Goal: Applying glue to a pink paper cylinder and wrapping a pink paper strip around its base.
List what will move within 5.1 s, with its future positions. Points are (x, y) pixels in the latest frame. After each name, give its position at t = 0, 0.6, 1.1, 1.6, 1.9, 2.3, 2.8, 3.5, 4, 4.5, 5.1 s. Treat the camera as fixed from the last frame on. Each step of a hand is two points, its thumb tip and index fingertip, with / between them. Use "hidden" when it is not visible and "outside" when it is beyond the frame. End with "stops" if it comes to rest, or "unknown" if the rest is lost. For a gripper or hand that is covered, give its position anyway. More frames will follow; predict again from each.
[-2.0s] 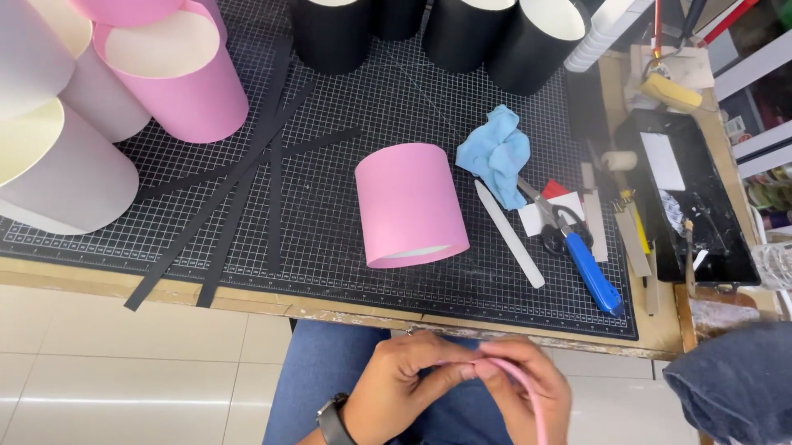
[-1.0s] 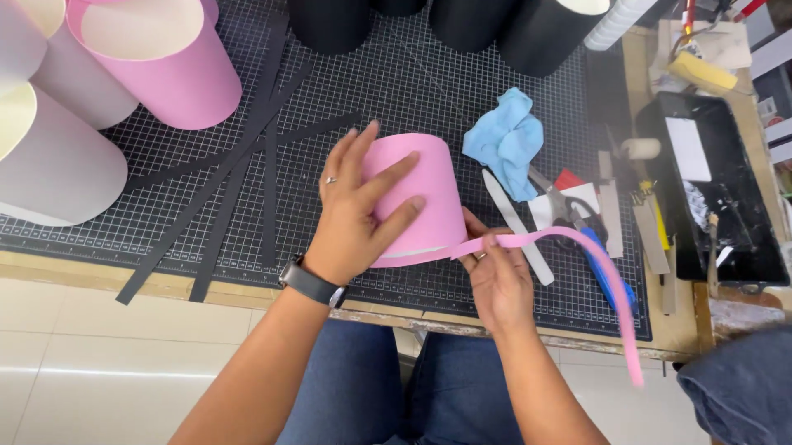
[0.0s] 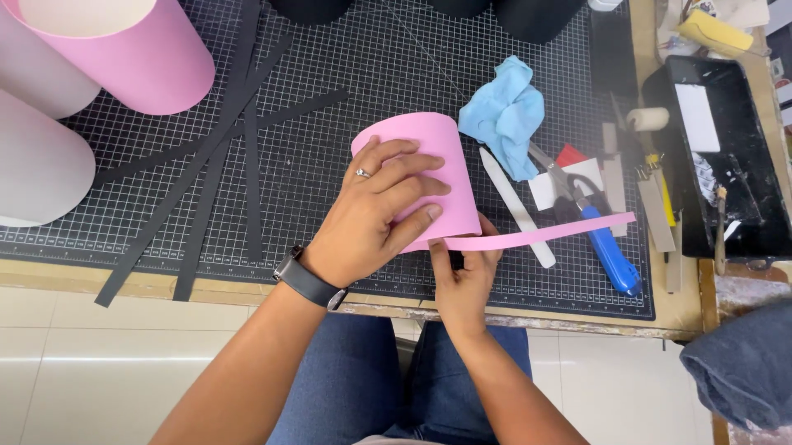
left hand: (440, 209)/(445, 196) (432, 212)/(445, 196) (431, 211)/(445, 196) (414, 262)/(402, 192) (395, 255)/(359, 199) (404, 240)/(348, 179) (406, 244)/(350, 180) (408, 245)/(350, 178) (407, 244)/(350, 180) (404, 248)/(350, 181) (401, 248)/(347, 182)

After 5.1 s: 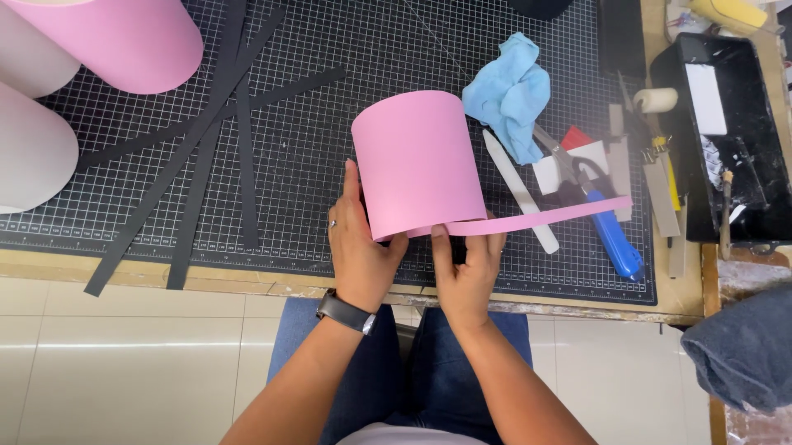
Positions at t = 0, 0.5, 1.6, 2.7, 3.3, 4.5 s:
pink paper strip: (514, 222) (508, 223) (513, 228) (504, 226) (483, 218) (489, 206)
left hand: (401, 233)/(344, 164) (398, 234)/(344, 166) (411, 229)/(342, 170) (410, 268)/(418, 227) (419, 253)/(428, 221) (424, 223)/(434, 214)
right hand: (437, 227)/(456, 205) (443, 223)/(456, 210) (443, 224)/(453, 213) (470, 243)/(486, 220) (471, 216)/(453, 181) (486, 217)/(461, 185)

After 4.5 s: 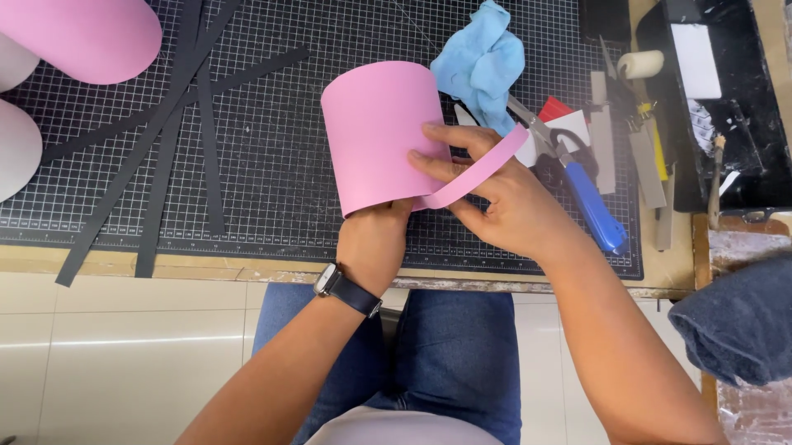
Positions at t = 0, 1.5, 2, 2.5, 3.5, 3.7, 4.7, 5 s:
pink paper strip: (460, 185) (465, 182) (471, 177) (473, 176) (484, 179) (488, 177) (503, 212) (514, 219)
left hand: (393, 206)/(404, 196) (408, 203)/(416, 180) (414, 201)/(416, 180) (418, 214)/(420, 200) (432, 204)/(431, 203) (437, 205)/(435, 201) (449, 206)/(442, 180) (444, 209)/(442, 178)
right hand: (446, 195)/(411, 161) (448, 194)/(415, 163) (447, 195)/(415, 164) (468, 188)/(412, 161) (470, 191)/(409, 160) (469, 191)/(408, 162) (461, 190)/(409, 162) (441, 197)/(415, 161)

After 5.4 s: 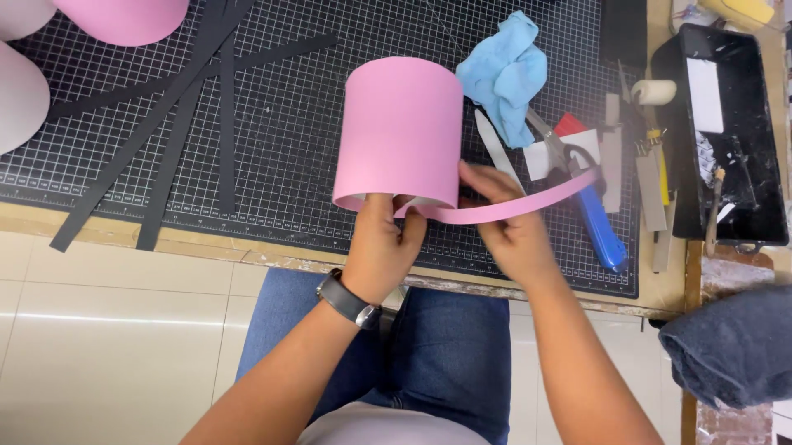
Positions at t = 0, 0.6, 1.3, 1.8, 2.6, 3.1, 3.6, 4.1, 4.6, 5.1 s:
pink paper cylinder: (400, 131) (433, 138) (446, 143) (437, 142) stops
pink paper strip: (493, 213) (527, 237) (503, 260) (500, 279) (423, 211) (416, 209) stops
left hand: (411, 213)/(411, 170) (426, 222)/(442, 194) (416, 223)/(440, 199) (414, 224)/(434, 196) (412, 218)/(425, 210) (416, 217)/(425, 210) (424, 218)/(429, 211) (437, 221)/(441, 212) (441, 222)/(439, 214) (449, 212)/(444, 211)
right hand: (477, 203)/(458, 166) (474, 159)/(458, 120) (502, 160)/(493, 121) (526, 200)/(537, 171) (488, 218)/(488, 192) (483, 213)/(484, 188) (484, 215)/(484, 188) (487, 216)/(489, 189) stops

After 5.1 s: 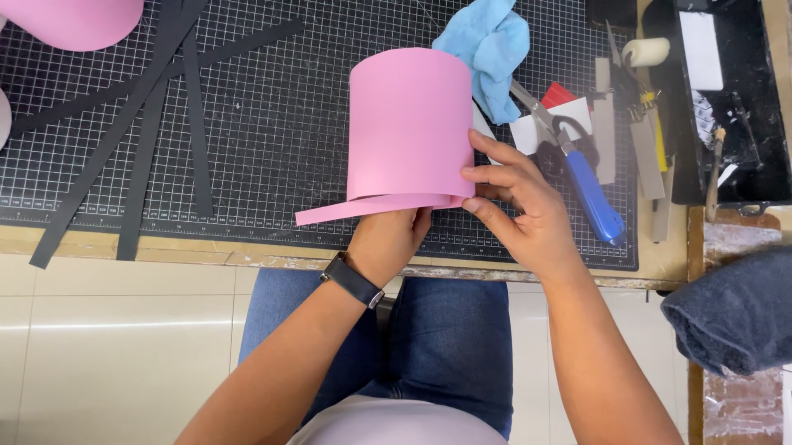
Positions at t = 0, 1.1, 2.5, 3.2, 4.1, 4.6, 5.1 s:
pink paper cylinder: (411, 124) (412, 124) (414, 126) (418, 127) (427, 136) stops
pink paper strip: (394, 201) (392, 202) (388, 202) (392, 205) (452, 217) (457, 215) (465, 215)
left hand: (432, 199)/(427, 198) (453, 198)/(443, 192) (471, 198)/(459, 189) (473, 201)/(462, 200) (438, 212)/(456, 186) (457, 207)/(456, 175) (466, 214)/(461, 190)
right hand: (468, 200)/(467, 173) (470, 201)/(469, 172) (496, 188)/(474, 173) (502, 184)/(484, 175) (454, 113)/(452, 71) (461, 115)/(459, 76) (462, 113)/(461, 75)

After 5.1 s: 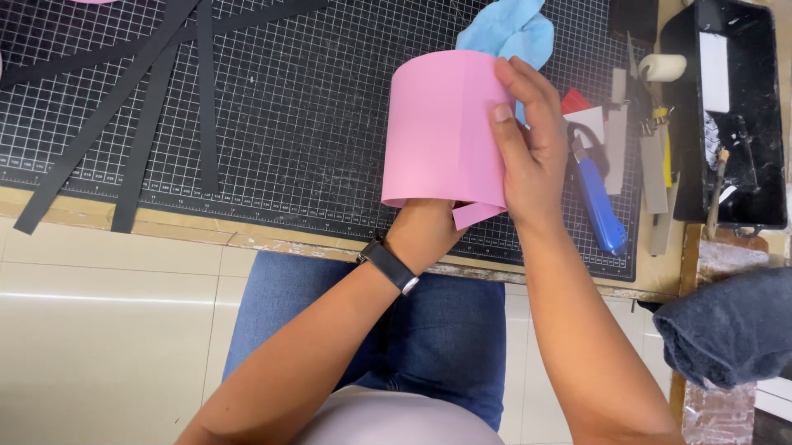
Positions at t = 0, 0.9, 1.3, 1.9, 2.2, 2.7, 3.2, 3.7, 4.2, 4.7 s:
pink paper strip: (478, 213) (488, 213) (491, 211) (497, 213) (500, 212) (503, 211) (494, 209) stops
left hand: (479, 212)/(475, 187) (495, 215)/(494, 181) (481, 216)/(482, 203) (485, 215)/(488, 206) (487, 216)/(481, 218) (488, 218)/(489, 201) (462, 199)/(458, 204) (472, 198)/(470, 182) (470, 205)/(468, 202) (466, 201)/(462, 202)
right hand: (501, 108)/(502, 69) (508, 112)/(512, 74) (515, 113)/(516, 76) (518, 114)/(521, 79) (520, 116)/(524, 80) (525, 118)/(528, 82) stops

